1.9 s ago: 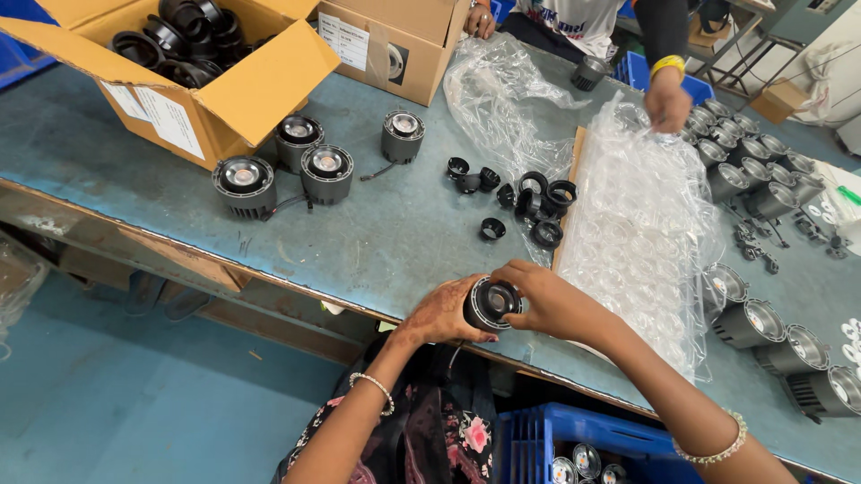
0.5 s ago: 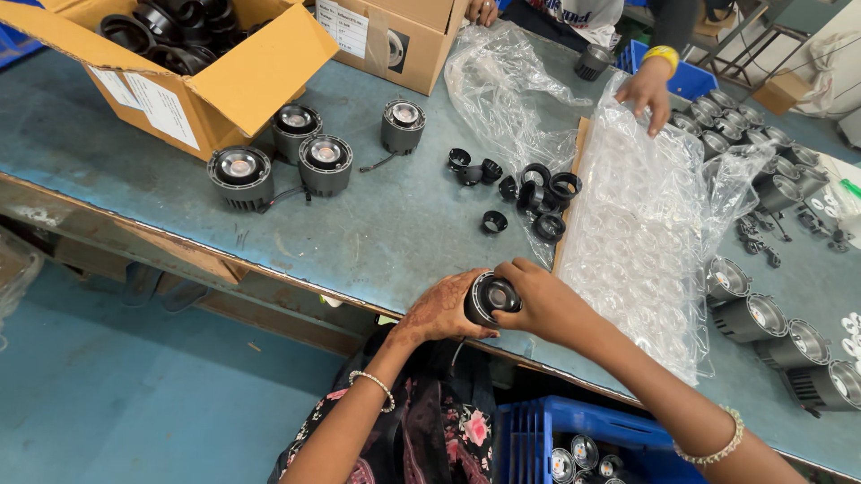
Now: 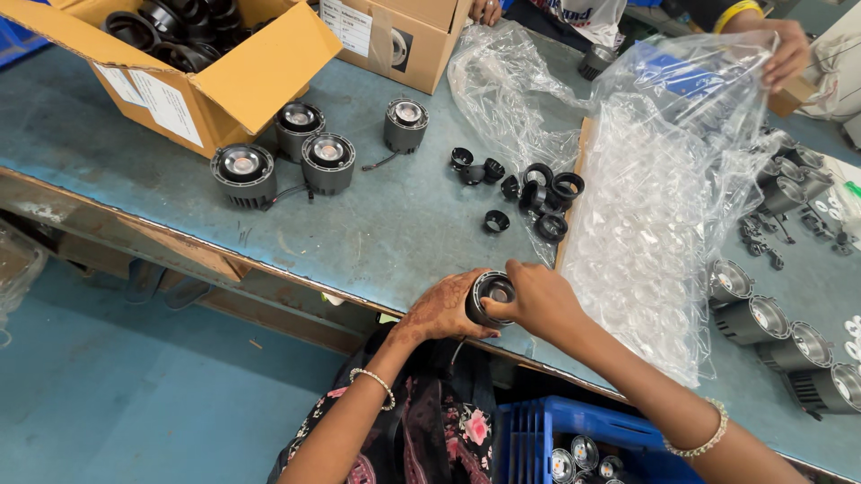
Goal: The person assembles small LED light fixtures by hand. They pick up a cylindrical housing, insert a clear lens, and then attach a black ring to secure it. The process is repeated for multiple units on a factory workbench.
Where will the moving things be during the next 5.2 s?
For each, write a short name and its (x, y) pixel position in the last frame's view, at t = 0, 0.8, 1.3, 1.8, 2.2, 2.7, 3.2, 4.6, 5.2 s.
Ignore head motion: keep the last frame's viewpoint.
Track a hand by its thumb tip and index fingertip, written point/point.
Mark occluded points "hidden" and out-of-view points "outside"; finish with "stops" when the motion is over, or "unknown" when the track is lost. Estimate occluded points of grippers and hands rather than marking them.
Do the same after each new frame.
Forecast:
right hand: (485, 305)/(517, 285) (493, 314)/(500, 274) (485, 303)/(514, 282) (487, 299)/(514, 281) (489, 303)/(515, 283) (486, 295)/(517, 285) (486, 298)/(520, 292) (482, 294)/(514, 286) (482, 289)/(502, 268)

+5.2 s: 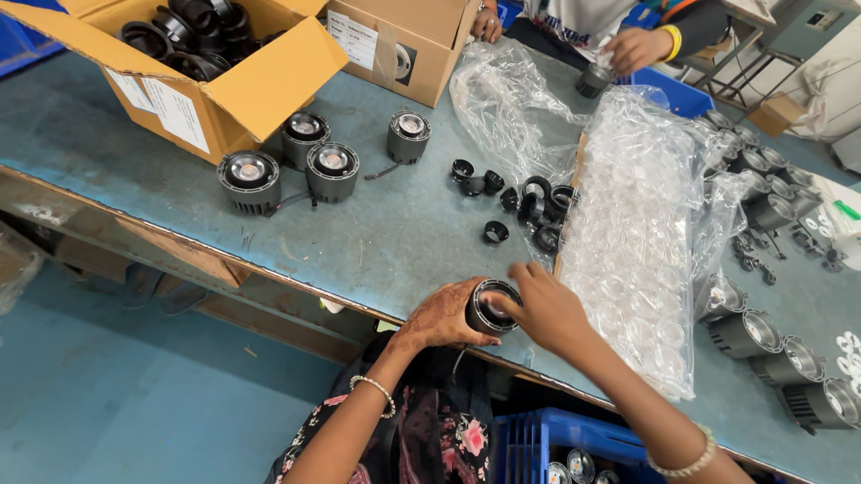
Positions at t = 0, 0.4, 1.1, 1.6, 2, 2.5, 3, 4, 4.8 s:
grey light housing with black ring and lens: (494, 307) (491, 306) (494, 308) (509, 318) (516, 317) (434, 279) (340, 212) (336, 178) (336, 178)
clear round lens: hidden hidden hidden (498, 314) (480, 317) hidden hidden hidden hidden
left hand: (495, 345)/(490, 282) (496, 347)/(494, 285) (492, 347)/(496, 292) (501, 354)/(511, 295) (510, 352)/(512, 287) (452, 309)/(417, 256) (365, 239)/(316, 187) (476, 268)/(473, 238) (476, 268)/(476, 248)
right hand: (484, 300)/(504, 279) (486, 312)/(509, 288) (495, 326)/(513, 296) (504, 323)/(529, 313) (515, 313)/(533, 317) (513, 328)/(513, 326) (642, 336)/(643, 334) (628, 223)/(639, 211) (633, 182)/(660, 187)

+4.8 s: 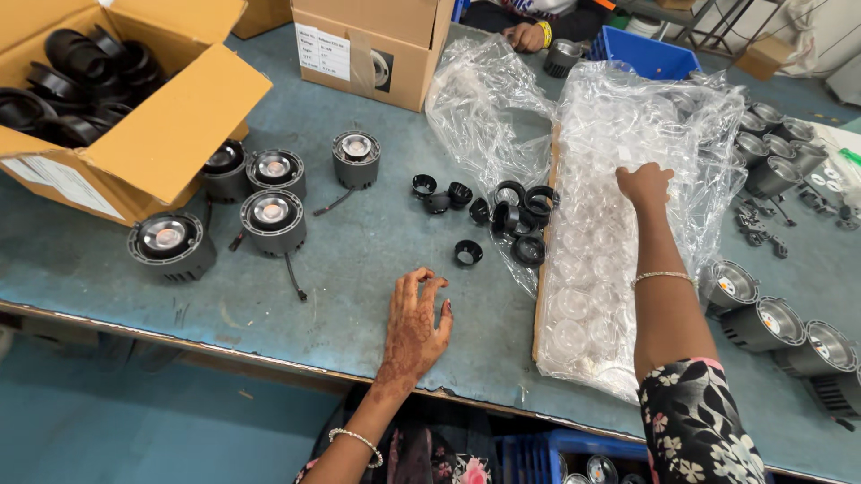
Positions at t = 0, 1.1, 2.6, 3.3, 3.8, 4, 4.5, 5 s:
clear round lens: hidden hidden (534, 465) outside outside outside (520, 477) (522, 473)
small black lens holder cup: (467, 253) (465, 259) (511, 457) (513, 475) (516, 472) stops
left hand: (446, 306)/(444, 283) (479, 269)/(463, 239) outside/(521, 431) outside/(529, 448) outside/(525, 441) outside/(526, 441) (516, 477)/(528, 439) (504, 476)/(521, 432)
right hand: (619, 170)/(650, 172) (529, 392)/(537, 346) outside/(545, 441) outside/(541, 457) outside/(541, 458) outside/(540, 457) outside/(529, 454) outside/(531, 445)

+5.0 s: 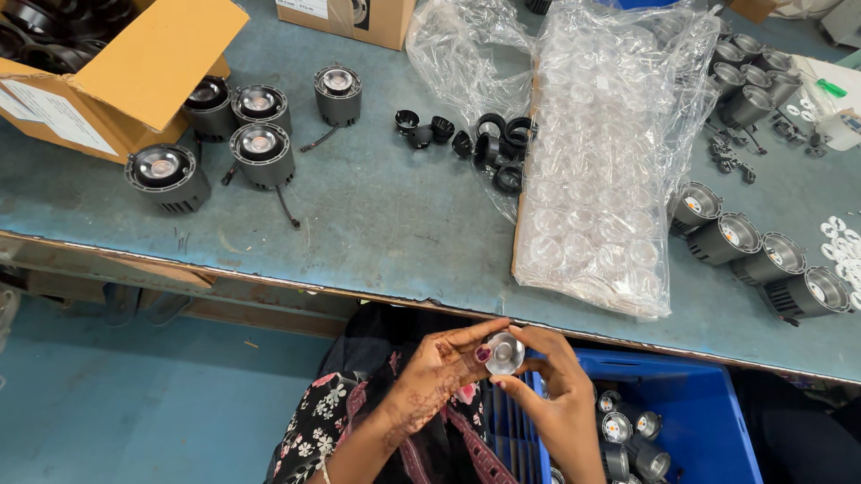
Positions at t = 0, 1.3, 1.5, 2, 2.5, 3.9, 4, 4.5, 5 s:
small black lens holder cup: (500, 354) (492, 353) (497, 350) (505, 352) (500, 341) (535, 381) (532, 381) (537, 383) (517, 362)
left hand: (486, 351)/(503, 324) (493, 355)/(495, 328) (494, 356)/(498, 331) (506, 360)/(509, 332) (496, 352)/(493, 328) (528, 392)/(534, 362) (530, 396)/(531, 365) (534, 399)/(536, 364) (511, 373)/(508, 346)
right hand: (496, 379)/(511, 331) (491, 377)/(504, 336) (501, 369)/(509, 334) (510, 369)/(517, 345) (508, 357)/(512, 330) (541, 397)/(543, 373) (538, 397)/(541, 376) (542, 404)/(549, 372) (526, 373)/(531, 349)

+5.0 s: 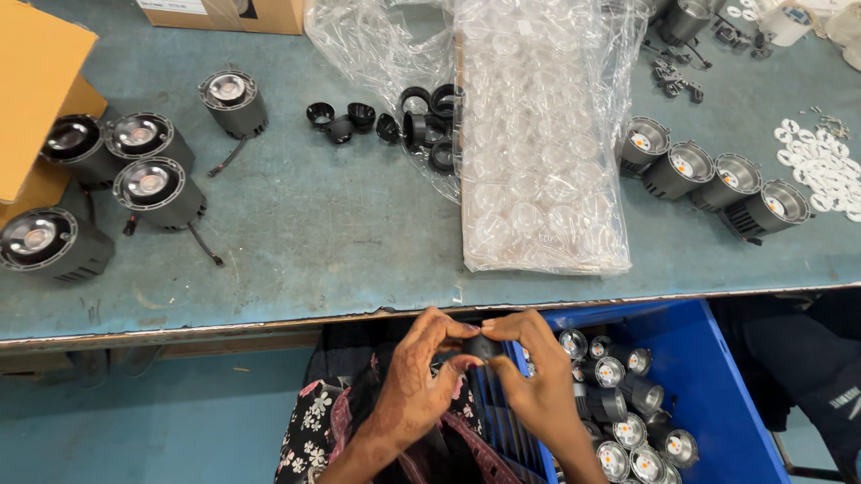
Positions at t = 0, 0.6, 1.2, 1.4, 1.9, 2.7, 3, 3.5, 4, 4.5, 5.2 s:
small black lens holder cup: (482, 348) (474, 307) (472, 307) (448, 289) (446, 289) (453, 282) (471, 301) (483, 324) (482, 335) (481, 334) (434, 289)
left hand: (476, 362)/(469, 335) (459, 326)/(465, 293) (461, 325)/(463, 290) (445, 302)/(447, 272) (433, 295)/(441, 277) (445, 295)/(442, 266) (466, 331)/(457, 290) (478, 352)/(472, 310) (470, 354)/(469, 321) (475, 364)/(472, 316) (433, 299)/(432, 275)
right hand: (494, 356)/(492, 333) (480, 321)/(480, 289) (487, 322)/(488, 294) (460, 301)/(460, 275) (457, 300)/(456, 278) (459, 290)/(461, 265) (473, 316)/(476, 281) (492, 334)/(488, 300) (492, 344)/(486, 318) (487, 347)/(488, 313) (447, 298)/(447, 276)

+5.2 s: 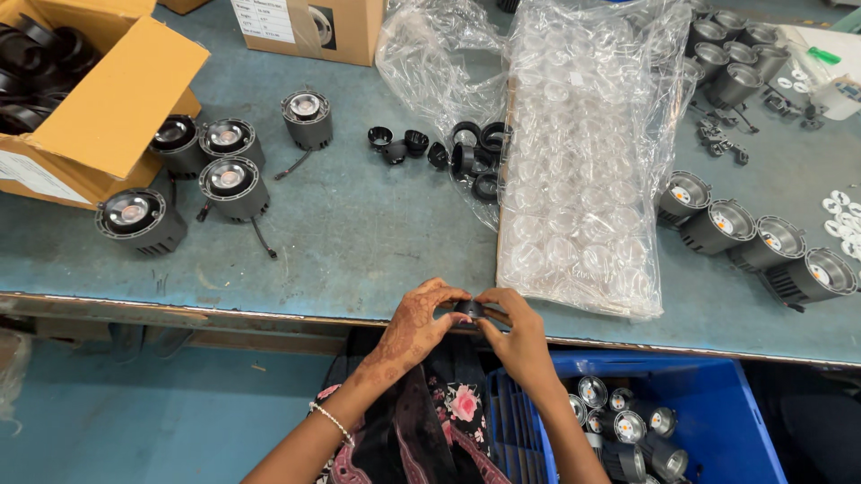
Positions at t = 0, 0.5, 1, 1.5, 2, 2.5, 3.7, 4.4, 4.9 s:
clear round lens: hidden hidden hidden hidden hidden hidden hidden (578, 294) (445, 276)
small black lens holder cup: (468, 311) (467, 307) (471, 309) (493, 327) (714, 296) (719, 290) (710, 286) (576, 294) (440, 277)
grey light housing with exposed LED: (682, 198) (682, 198) (682, 198) (682, 198) (682, 198) (690, 199) (419, 259) (422, 286) (421, 293)
left hand: (466, 320)/(468, 296) (465, 316)/(464, 297) (468, 318)/(470, 290) (490, 346)/(488, 312) (562, 316)/(549, 266) (704, 220)/(703, 157) (443, 292)/(416, 229) (439, 327)/(426, 258) (433, 334)/(423, 258)
right hand: (479, 321)/(482, 299) (479, 319)/(482, 300) (477, 319)/(484, 300) (490, 354)/(507, 315) (705, 295)/(726, 286) (710, 280)/(724, 282) (701, 301)/(730, 277) (608, 301)/(590, 266) (445, 301)/(442, 257)

